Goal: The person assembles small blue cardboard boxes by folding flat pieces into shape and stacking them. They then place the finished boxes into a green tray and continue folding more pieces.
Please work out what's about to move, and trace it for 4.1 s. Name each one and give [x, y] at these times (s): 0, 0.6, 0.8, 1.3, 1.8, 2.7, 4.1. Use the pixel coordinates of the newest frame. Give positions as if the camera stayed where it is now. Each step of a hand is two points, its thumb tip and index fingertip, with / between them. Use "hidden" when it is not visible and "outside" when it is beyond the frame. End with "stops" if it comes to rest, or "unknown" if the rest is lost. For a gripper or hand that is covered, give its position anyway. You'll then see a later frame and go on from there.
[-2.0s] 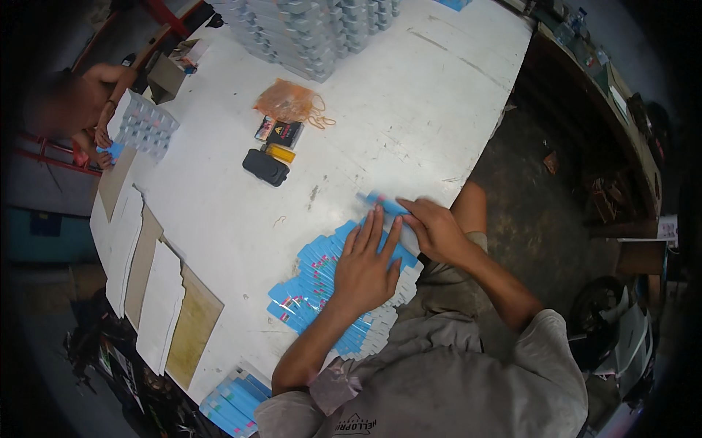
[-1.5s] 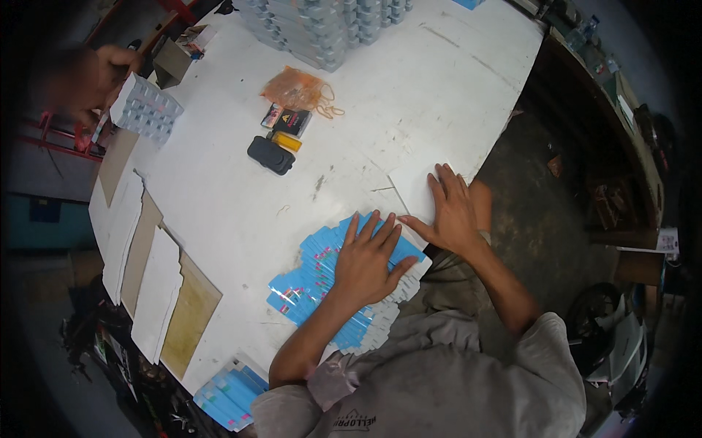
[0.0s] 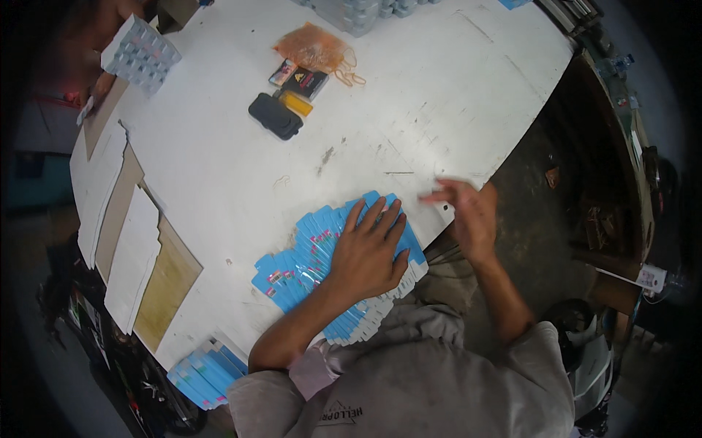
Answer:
stack of flat blue cardboard boxes: [327, 268] [322, 279] [318, 279] [320, 287] [318, 277] [310, 276] [330, 256]
left hand: [406, 258]/[397, 216] [348, 218]/[339, 196] [366, 217]/[349, 189] [289, 199]/[280, 186] [351, 280]/[297, 252] [309, 278]/[291, 291] [363, 282]/[320, 219]
right hand: [459, 192]/[431, 183] [363, 288]/[350, 224] [364, 268]/[362, 206] [348, 274]/[334, 212] [334, 269]/[316, 218] [313, 277]/[296, 232] [369, 272]/[354, 211]

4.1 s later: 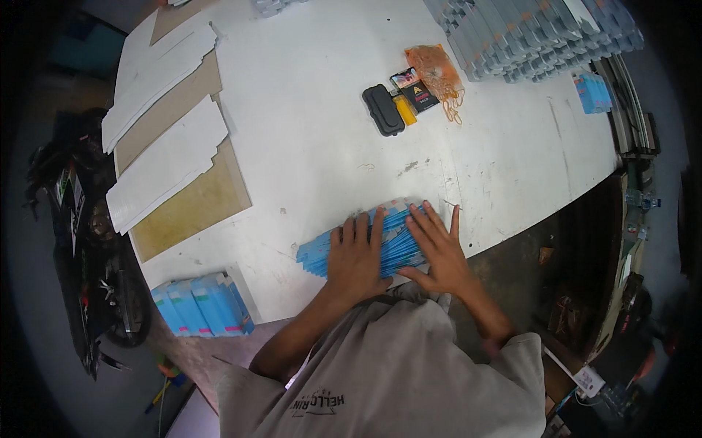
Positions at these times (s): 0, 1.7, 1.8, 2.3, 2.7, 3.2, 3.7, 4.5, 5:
stack of flat blue cardboard boxes: [378, 243] [392, 247] [390, 247] [379, 237] [376, 223] [377, 226] [391, 255] [388, 243] [383, 253]
left hand: [385, 272]/[379, 209] [352, 213]/[366, 212] [353, 211]/[366, 210] [318, 236]/[317, 187] [330, 196]/[321, 159] unknown
right hand: [399, 267]/[410, 216] [449, 207]/[425, 167] [447, 206]/[415, 174] [427, 217]/[397, 174] [407, 186]/[395, 150] [428, 187]/[392, 151] [453, 264]/[415, 211] [446, 236]/[418, 193] [442, 269]/[414, 220]

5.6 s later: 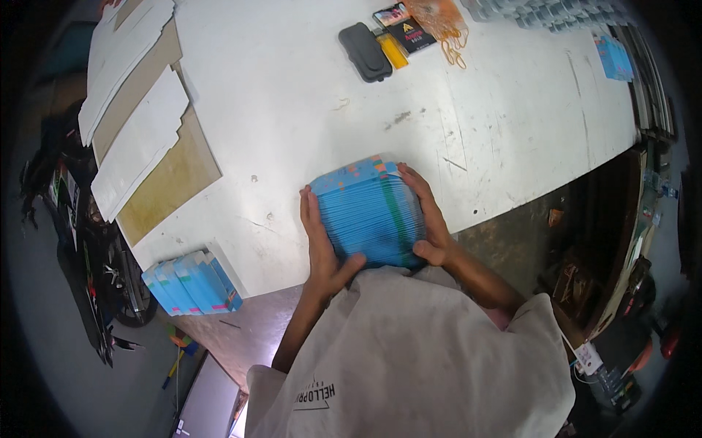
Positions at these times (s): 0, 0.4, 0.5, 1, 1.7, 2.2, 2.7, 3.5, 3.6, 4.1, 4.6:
stack of flat blue cardboard boxes: [367, 216] [369, 215] [369, 216] [378, 224] [378, 229] [377, 227] [370, 223] [372, 233] [373, 227] [369, 226] [363, 224]
left hand: [370, 258]/[308, 193] [366, 256]/[312, 184] [352, 231]/[310, 172] [340, 199]/[339, 180] [342, 220]/[337, 190] [328, 230]/[335, 188] [323, 226]/[326, 184] [312, 233]/[311, 182] [309, 223]/[306, 185] [336, 253]/[305, 181] [340, 244]/[303, 185]
right hand: [413, 254]/[404, 174] [408, 254]/[406, 174] [409, 225]/[407, 164] [410, 192]/[402, 179] [443, 215]/[397, 185] [463, 201]/[396, 185] [456, 189]/[392, 177] [483, 220]/[407, 191] [472, 222]/[405, 184] [409, 226]/[417, 171] [442, 223]/[397, 172]

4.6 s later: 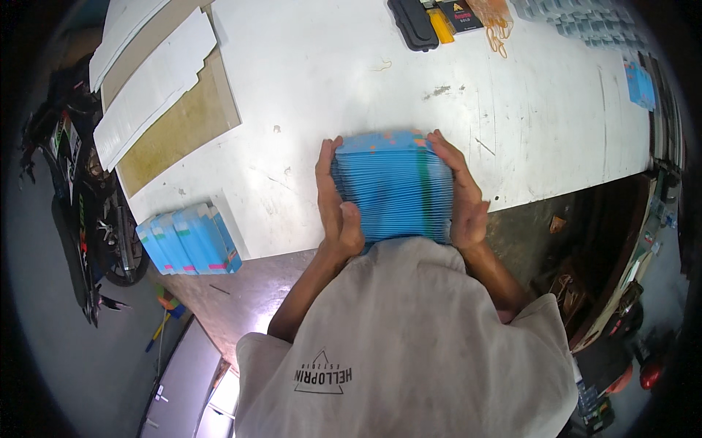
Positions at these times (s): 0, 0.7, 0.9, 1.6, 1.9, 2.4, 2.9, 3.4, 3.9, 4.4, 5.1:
stack of flat blue cardboard boxes: [393, 188] [399, 193] [395, 189] [404, 189] [393, 185] [394, 187] [392, 188] [394, 209] [395, 195] [388, 169] [395, 152]
left hand: [366, 205]/[331, 140] [378, 253]/[344, 169] [367, 226]/[339, 142] [328, 230]/[342, 149] [356, 224]/[333, 138] [348, 227]/[336, 149] [369, 204]/[325, 149] [357, 249]/[363, 185] [372, 229]/[361, 164] [375, 194]/[357, 143] [390, 178]/[383, 137]
right hand: [476, 198]/[432, 142] [449, 235]/[439, 158] [437, 258]/[434, 167] [485, 238]/[452, 149] [467, 221]/[436, 138] [470, 219]/[438, 144] [438, 210]/[437, 145] [438, 245]/[417, 182] [429, 217]/[417, 157] [416, 187]/[410, 135] [422, 180]/[446, 131]

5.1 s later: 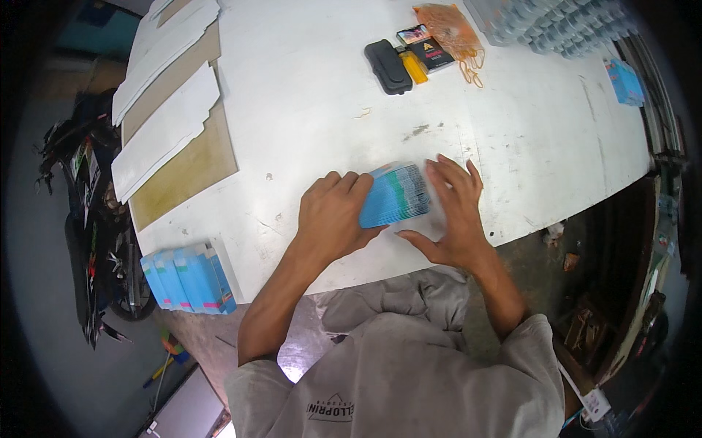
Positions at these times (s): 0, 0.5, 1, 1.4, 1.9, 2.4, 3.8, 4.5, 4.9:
stack of flat blue cardboard boxes: [382, 198] [385, 201] [376, 207] [376, 207] [377, 211] [373, 212] [367, 178] [401, 190] [392, 193]
left hand: [378, 225]/[368, 184] [384, 237]/[369, 175] [365, 225]/[365, 173] [366, 224]/[363, 172] [367, 218]/[365, 185] [372, 225]/[369, 178] [359, 200]/[352, 172] [413, 220]/[371, 172] [370, 227]/[370, 174]
right hand: [409, 224]/[424, 169] [402, 234]/[386, 215] [410, 235]/[385, 212] [413, 236]/[387, 216] [408, 238]/[390, 216] [410, 239]/[384, 213] [445, 249]/[441, 218] [410, 236]/[413, 206] [348, 280]/[342, 178]

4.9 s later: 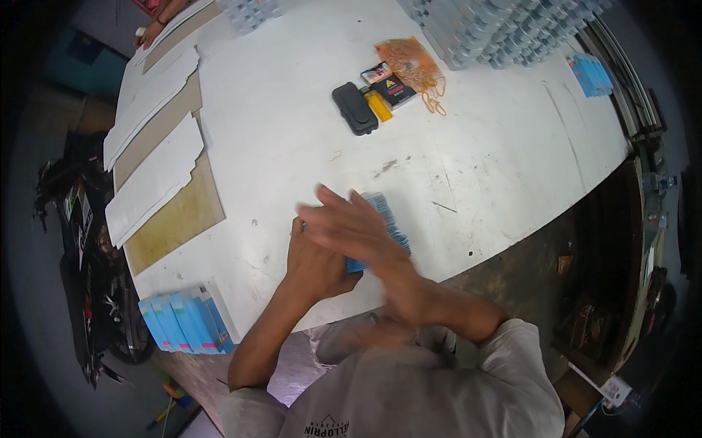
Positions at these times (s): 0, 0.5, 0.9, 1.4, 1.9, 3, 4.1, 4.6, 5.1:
stack of flat blue cardboard boxes: [371, 228] [364, 225] [365, 227] [290, 238] [326, 259] [356, 252] [362, 246] [356, 245] [363, 238]
orange rubber band: [434, 107] [438, 112] [431, 167] [359, 260] [332, 305] hidden hidden hidden hidden
left hand: [354, 262]/[348, 212] [362, 257]/[344, 205] [363, 254]/[347, 210] [313, 271]/[285, 223] [343, 293]/[304, 240] [366, 287]/[325, 216] [264, 312]/[270, 211] [278, 331]/[272, 229] [349, 274]/[305, 241]
right hand: [331, 311]/[315, 220] [434, 116]/[439, 116] [439, 186]/[433, 180] [391, 278]/[377, 254] [343, 309]/[326, 217] [432, 221]/[416, 180] [479, 244]/[435, 192] [475, 240]/[436, 194] [390, 266]/[397, 236]

